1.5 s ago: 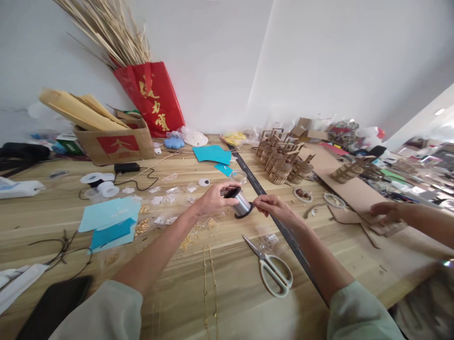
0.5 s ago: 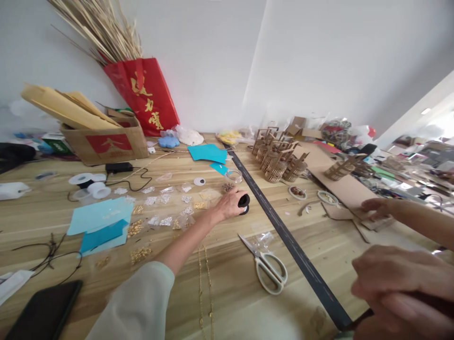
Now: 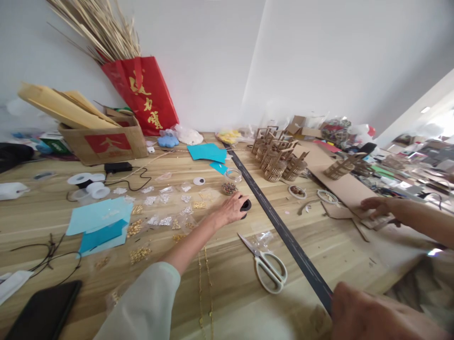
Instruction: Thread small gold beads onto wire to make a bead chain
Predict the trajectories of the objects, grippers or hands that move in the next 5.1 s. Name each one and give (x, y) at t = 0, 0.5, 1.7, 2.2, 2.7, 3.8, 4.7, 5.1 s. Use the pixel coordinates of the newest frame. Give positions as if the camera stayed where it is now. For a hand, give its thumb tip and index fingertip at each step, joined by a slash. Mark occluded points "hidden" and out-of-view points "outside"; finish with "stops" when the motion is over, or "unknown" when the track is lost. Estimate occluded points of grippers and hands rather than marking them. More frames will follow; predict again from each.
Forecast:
thin beading wire strand: hidden (268, 254) (239, 285) (231, 290) (222, 294) (205, 262) (214, 245) (217, 239)
left hand: (245, 213)/(251, 200) (240, 226)/(239, 233) (224, 278)/(221, 296) (222, 317)/(225, 329) (216, 302)/(222, 313) (201, 265)/(200, 273) (211, 245)/(213, 251) (215, 241)/(218, 246)

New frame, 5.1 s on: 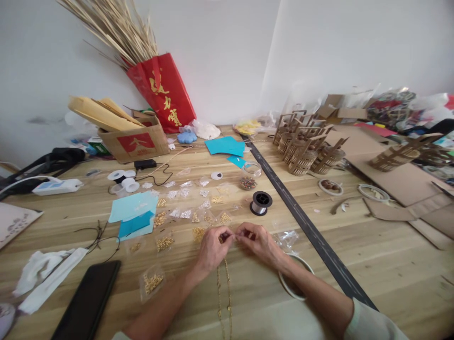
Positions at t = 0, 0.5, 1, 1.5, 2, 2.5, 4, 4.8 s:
left hand: (233, 237)/(236, 242) (235, 234)/(236, 237) (236, 235)/(237, 238) (235, 234)/(237, 238) (232, 226)/(233, 228) (232, 229)/(231, 228) (234, 232)/(233, 234) (235, 233)/(234, 236)
right hand: (239, 237)/(238, 240) (244, 232)/(242, 235) (246, 228)/(244, 231) (244, 229)/(242, 232) (241, 230)/(239, 235) (240, 232)/(240, 241) (239, 235)/(240, 243) (240, 238)/(240, 245)

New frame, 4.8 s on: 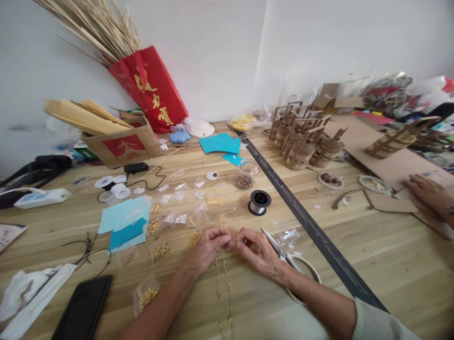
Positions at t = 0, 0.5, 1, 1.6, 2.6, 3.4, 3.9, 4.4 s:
right hand: (238, 243)/(239, 251) (237, 243)/(238, 251) (236, 243)/(237, 251) (238, 245)/(238, 253) (239, 245)/(238, 252) (235, 243)/(235, 250) (233, 238)/(236, 246) (234, 242)/(231, 243)

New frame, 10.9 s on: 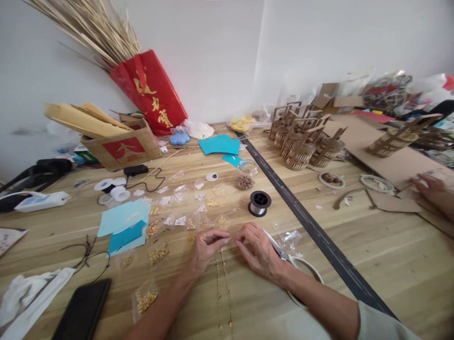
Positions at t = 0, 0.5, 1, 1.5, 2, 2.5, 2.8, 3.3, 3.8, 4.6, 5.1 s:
right hand: (239, 242)/(237, 245) (239, 242)/(238, 245) (239, 243)/(238, 246) (238, 243)/(238, 247) (238, 243)/(237, 248) (238, 244)/(238, 248) (238, 244)/(237, 248) (238, 244)/(236, 248) (237, 244)/(237, 248) (238, 242)/(235, 245) (242, 230)/(237, 230)

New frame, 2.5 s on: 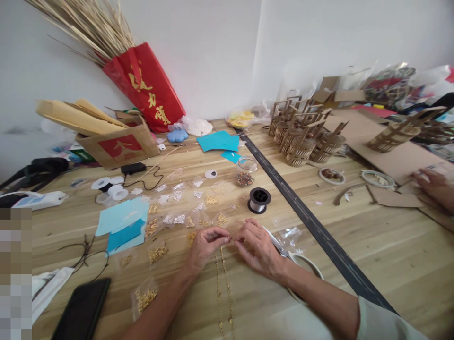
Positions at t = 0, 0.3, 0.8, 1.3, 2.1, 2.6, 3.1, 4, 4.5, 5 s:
thin beading wire strand: (232, 238) (232, 238) (232, 238) (233, 239) (233, 238) (234, 231) (235, 230) (238, 235) (237, 233) (234, 223)
left hand: (232, 239)/(230, 238) (232, 239)/(229, 237) (232, 239)/(230, 238) (233, 243)/(231, 240) (232, 239)/(229, 241) (229, 236)/(229, 239) (232, 237)/(230, 244) (216, 228)/(217, 232) (215, 224)/(216, 229) (203, 215)/(203, 217)
right hand: (238, 241)/(237, 245) (238, 242)/(237, 245) (237, 242)/(236, 246) (237, 242)/(236, 245) (237, 240)/(234, 242) (242, 227)/(237, 228) (242, 228)/(239, 226) (263, 257)/(267, 263) (264, 250)/(263, 256) (267, 233)/(269, 240)

